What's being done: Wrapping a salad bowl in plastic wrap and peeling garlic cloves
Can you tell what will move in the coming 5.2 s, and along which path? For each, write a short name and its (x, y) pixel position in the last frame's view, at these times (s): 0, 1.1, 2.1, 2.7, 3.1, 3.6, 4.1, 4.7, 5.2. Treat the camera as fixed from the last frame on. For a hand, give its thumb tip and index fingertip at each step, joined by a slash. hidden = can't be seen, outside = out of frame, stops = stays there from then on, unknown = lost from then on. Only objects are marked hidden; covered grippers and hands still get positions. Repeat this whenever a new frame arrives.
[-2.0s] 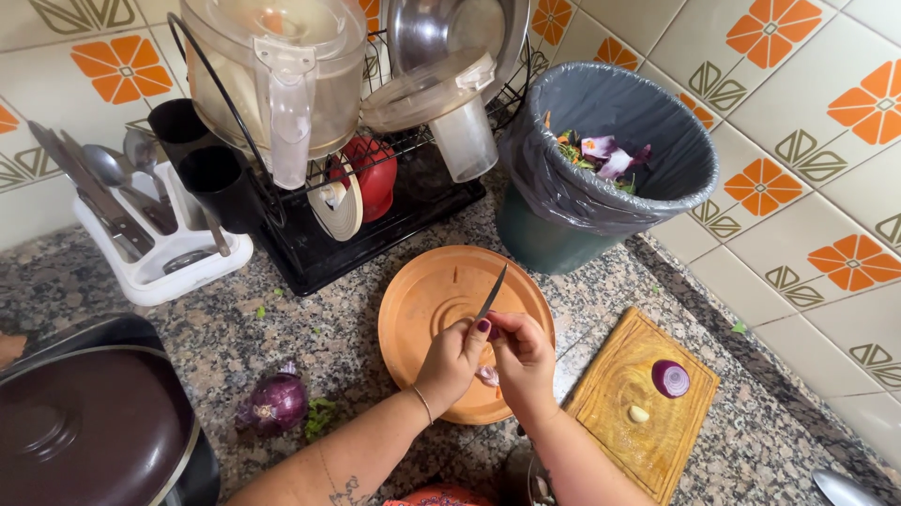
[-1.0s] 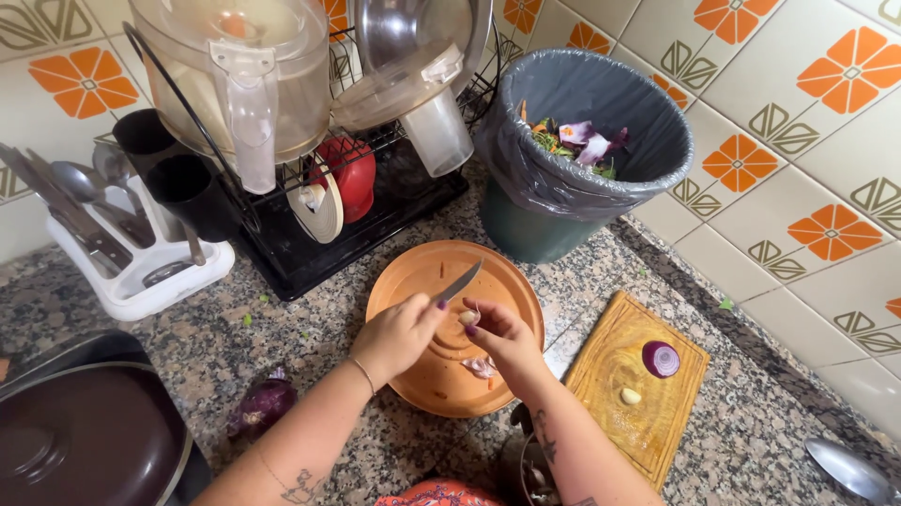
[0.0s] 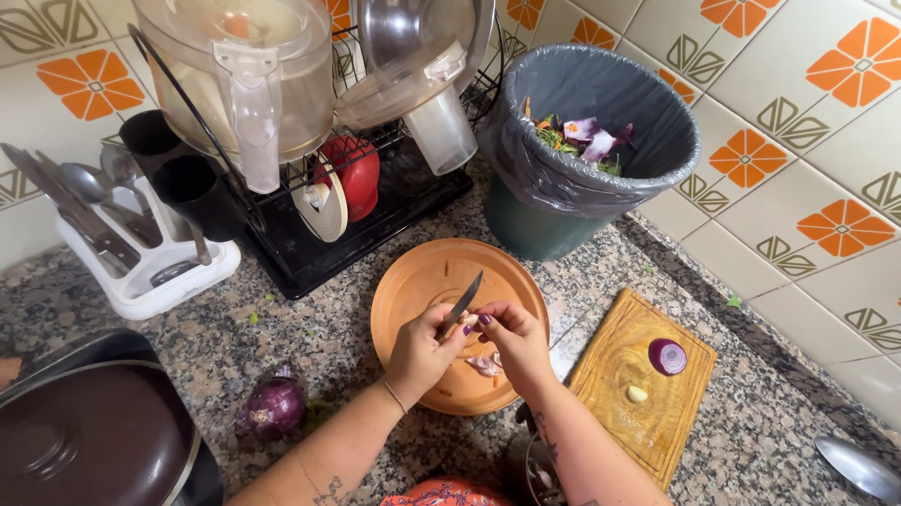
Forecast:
small paring knife: (459, 308) (456, 337) (461, 342) (457, 344) (458, 356) (448, 351) (440, 321) (431, 313) (427, 312)
garlic clove: (470, 320) hidden hidden (458, 336) (460, 340) (463, 342) (461, 329) (465, 328) (461, 322)
left hand: (469, 329)/(466, 318) (450, 344)/(463, 329) (454, 344)/(468, 332) (448, 343)/(461, 330) (455, 342)/(464, 333) (459, 348)/(468, 334) (464, 338)/(461, 321) (464, 332)/(462, 323) (462, 328)/(457, 322)
right hand: (477, 318)/(475, 311) (466, 351)/(464, 344) (467, 355)/(468, 344) (477, 351)/(470, 337) (471, 353)/(472, 344) (478, 344)/(471, 341) (470, 341)/(468, 309) (477, 322)/(473, 316) (479, 319)/(475, 311)

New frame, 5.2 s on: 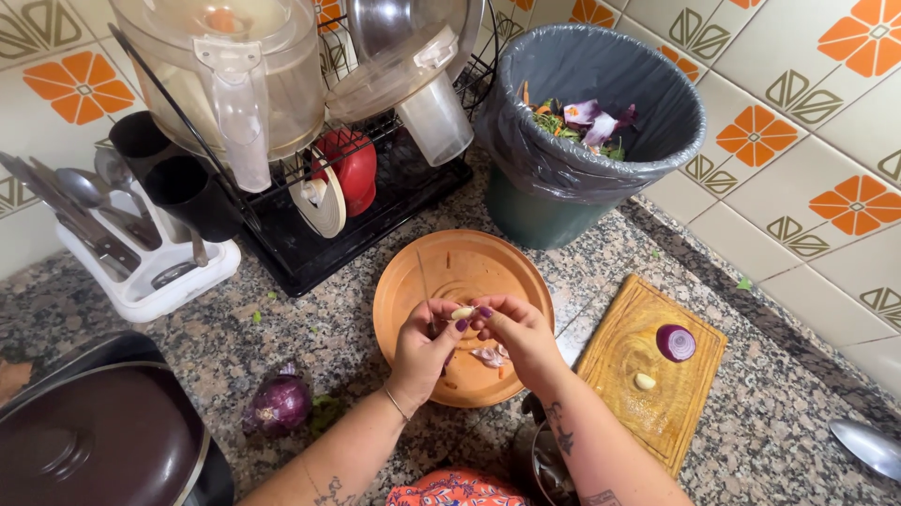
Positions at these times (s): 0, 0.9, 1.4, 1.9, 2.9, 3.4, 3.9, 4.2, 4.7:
small paring knife: (428, 305) (450, 341) (418, 310) (426, 302) (447, 305) (449, 302) (446, 307) (418, 299) (416, 297)
garlic clove: (462, 313) (464, 326) (462, 324) (461, 316) (455, 333) (461, 338) (449, 338) (438, 328) (439, 325)
left hand: (463, 320)/(458, 313) (457, 335)/(462, 323) (454, 324)/(453, 318) (453, 318)/(452, 310) (460, 340)/(461, 319) (471, 345)/(470, 318) (459, 342)/(460, 330) (436, 324)/(447, 327) (434, 313)/(444, 328)
right hand: (480, 310)/(476, 303) (474, 335)/(477, 325) (477, 325)/(470, 324) (475, 328)/(471, 323) (475, 334)/(474, 326) (482, 332)/(481, 320) (480, 333)/(481, 323) (489, 331)/(494, 325) (482, 341)/(465, 328)

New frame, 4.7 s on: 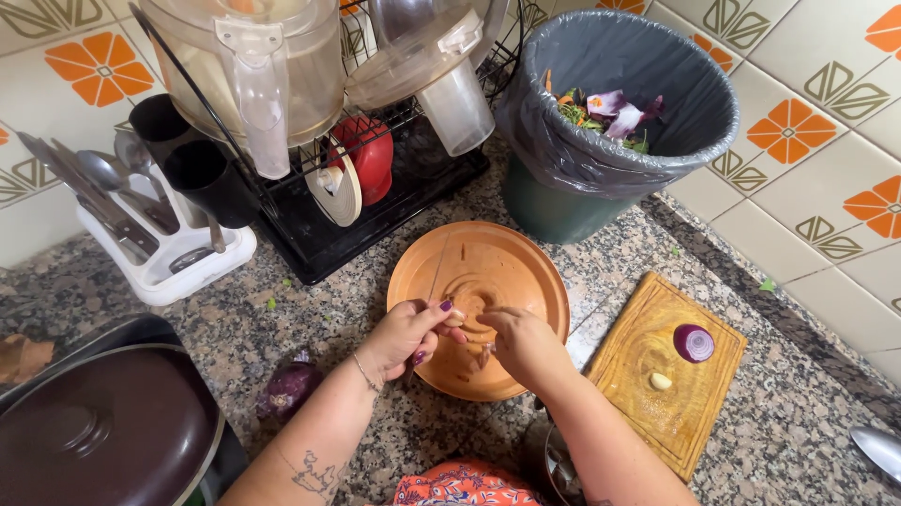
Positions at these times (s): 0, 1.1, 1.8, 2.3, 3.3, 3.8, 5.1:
small paring knife: (432, 287) (449, 289) (446, 299) (437, 298) (436, 296) (434, 297) (464, 342)
garlic clove: (455, 315) (462, 326) (461, 331) (452, 326) (461, 328) (461, 327) (469, 328)
left hand: (450, 303)/(459, 318) (468, 303)/(457, 336) (463, 336)/(462, 325) (460, 329)/(460, 311) (461, 321)/(457, 319) (461, 321)/(459, 314) (462, 339)/(474, 318)
right hand: (497, 332)/(480, 319) (471, 334)/(474, 328) (479, 347)/(470, 345) (497, 337)/(489, 344) (460, 340)/(469, 339) (463, 335)/(473, 337) (482, 336)/(477, 330)

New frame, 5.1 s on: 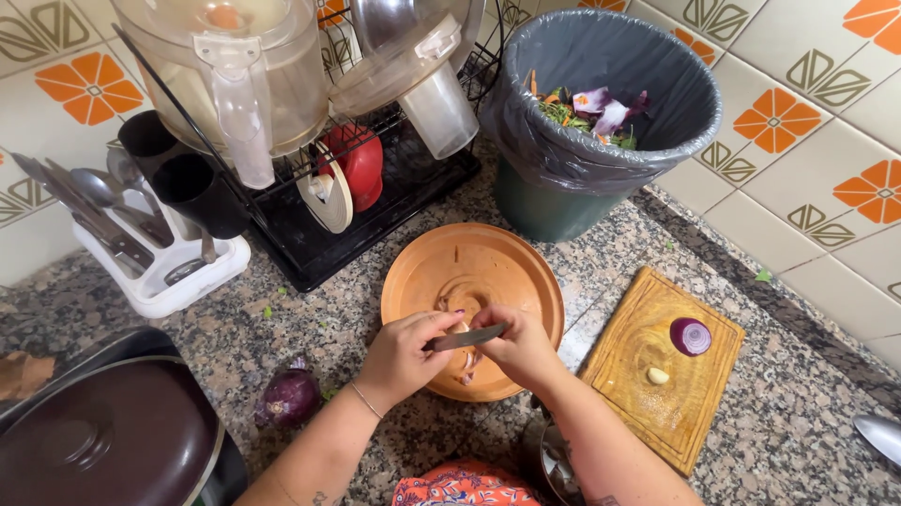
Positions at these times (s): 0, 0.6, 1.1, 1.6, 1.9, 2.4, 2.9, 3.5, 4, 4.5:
small paring knife: (453, 342) (407, 299) (415, 301) (422, 305) (426, 304) (427, 302) (404, 299) (428, 295) stops
garlic clove: (459, 327) (442, 312) (451, 313) (458, 317) (460, 319) (456, 321) (436, 309) (456, 315) (457, 313) (463, 311)
left hand: (451, 339)/(463, 317) (432, 310)/(441, 298) (445, 314)/(444, 305) (452, 319)/(448, 311) (453, 319)/(454, 310) (452, 318)/(458, 316) (426, 306)/(436, 308) (447, 315)/(451, 320) (447, 312)/(454, 313) (450, 311)/(456, 311)
right hand: (472, 336)/(468, 329) (479, 333)/(473, 330) (475, 324)/(466, 310) (472, 324)/(468, 320) (470, 326)/(472, 324) (476, 332)/(473, 332) (475, 337)/(480, 342) (463, 323)/(463, 320) (465, 318)/(463, 319) (471, 315)/(468, 323)

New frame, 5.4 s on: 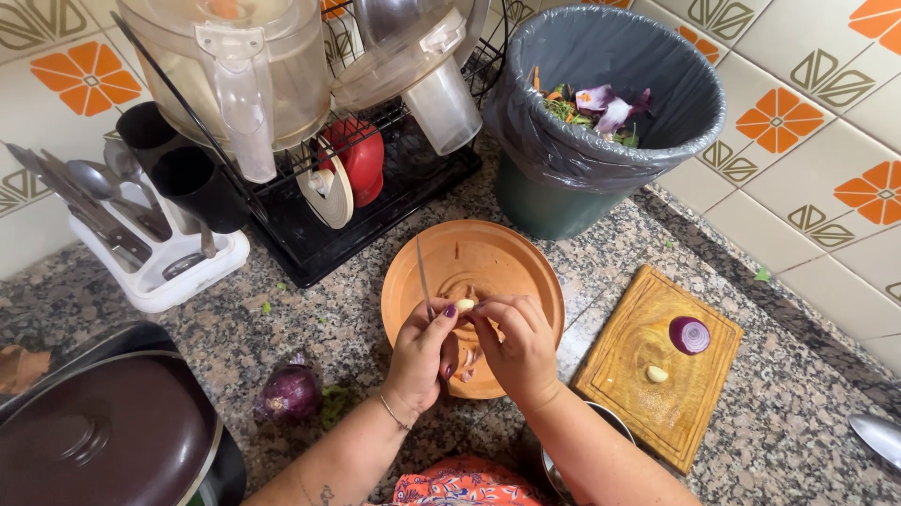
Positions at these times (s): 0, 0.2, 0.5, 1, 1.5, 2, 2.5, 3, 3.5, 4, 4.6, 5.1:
small paring knife: (428, 298) (428, 298) (426, 298) (437, 304) (414, 295) (417, 300) (426, 307) (444, 314) (481, 297) (473, 299) (437, 305) (448, 287)
garlic clove: (465, 305) (466, 304) (465, 307) (464, 315) (447, 315) (451, 313) (458, 315) (493, 323) (645, 400) stops
left hand: (451, 310)/(462, 311) (449, 310)/(462, 309) (449, 310)/(462, 309) (452, 315)/(459, 320) (441, 307)/(439, 316) (445, 310)/(445, 313) (460, 311)/(460, 310) (480, 326)/(475, 314) (475, 330)/(473, 320) (462, 319)/(471, 302) (456, 322)/(470, 308) (446, 305)/(442, 296)
right hand: (473, 309)/(476, 311) (475, 309)/(472, 311) (472, 311)/(474, 315) (468, 320)/(476, 326) (480, 324)/(483, 321) (487, 323)/(486, 321) (484, 319)/(466, 302) (507, 331)/(499, 312) (649, 404)/(651, 399) (571, 468)/(554, 457) (550, 442)/(544, 448) (569, 452)/(552, 436)

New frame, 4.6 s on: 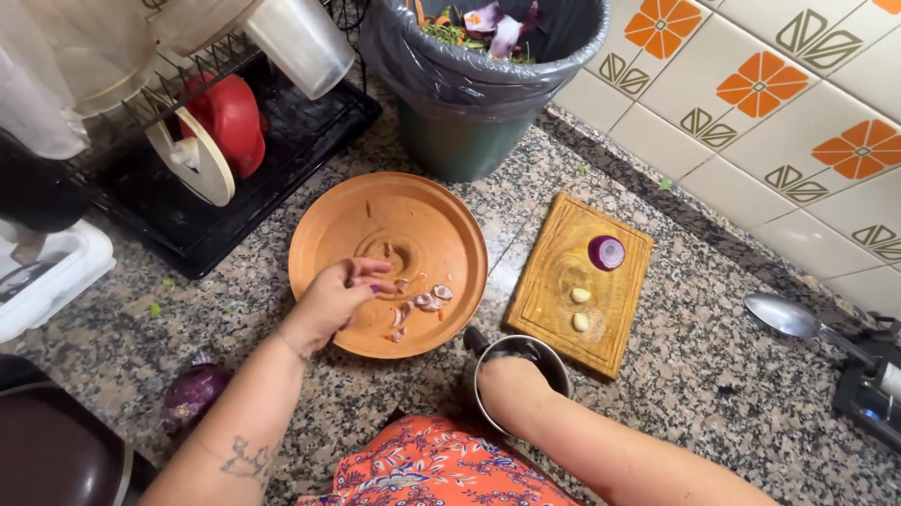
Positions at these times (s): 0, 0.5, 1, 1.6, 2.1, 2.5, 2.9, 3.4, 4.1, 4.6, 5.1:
small paring knife: (351, 271) (357, 250) (402, 302) (417, 285) (387, 274) (393, 279) (401, 286) (395, 270) (409, 300) (386, 301) (373, 256)
garlic clove: hidden hidden (503, 366) (425, 300) (394, 288) (394, 295) (397, 296) (395, 286) (414, 286) (412, 273) (402, 274)
left hand: (374, 286)/(388, 268) (358, 270)/(353, 261) (406, 322)/(408, 304) (426, 323)/(400, 307) (391, 298)/(367, 298) (396, 302)/(371, 299) (394, 298)/(375, 300) (388, 285)/(373, 298) (401, 310)/(381, 297) (388, 320)/(366, 294) (400, 280)/(395, 264)
right hand: (493, 382)/(489, 388) (506, 389)/(489, 378) (525, 380)/(494, 361) (428, 310)/(415, 296) (402, 300)/(392, 285) (403, 303)/(396, 292) (404, 301)/(392, 280) (400, 293)/(387, 287) (425, 283)/(414, 275) (425, 275)/(404, 259) (405, 283)/(405, 265)

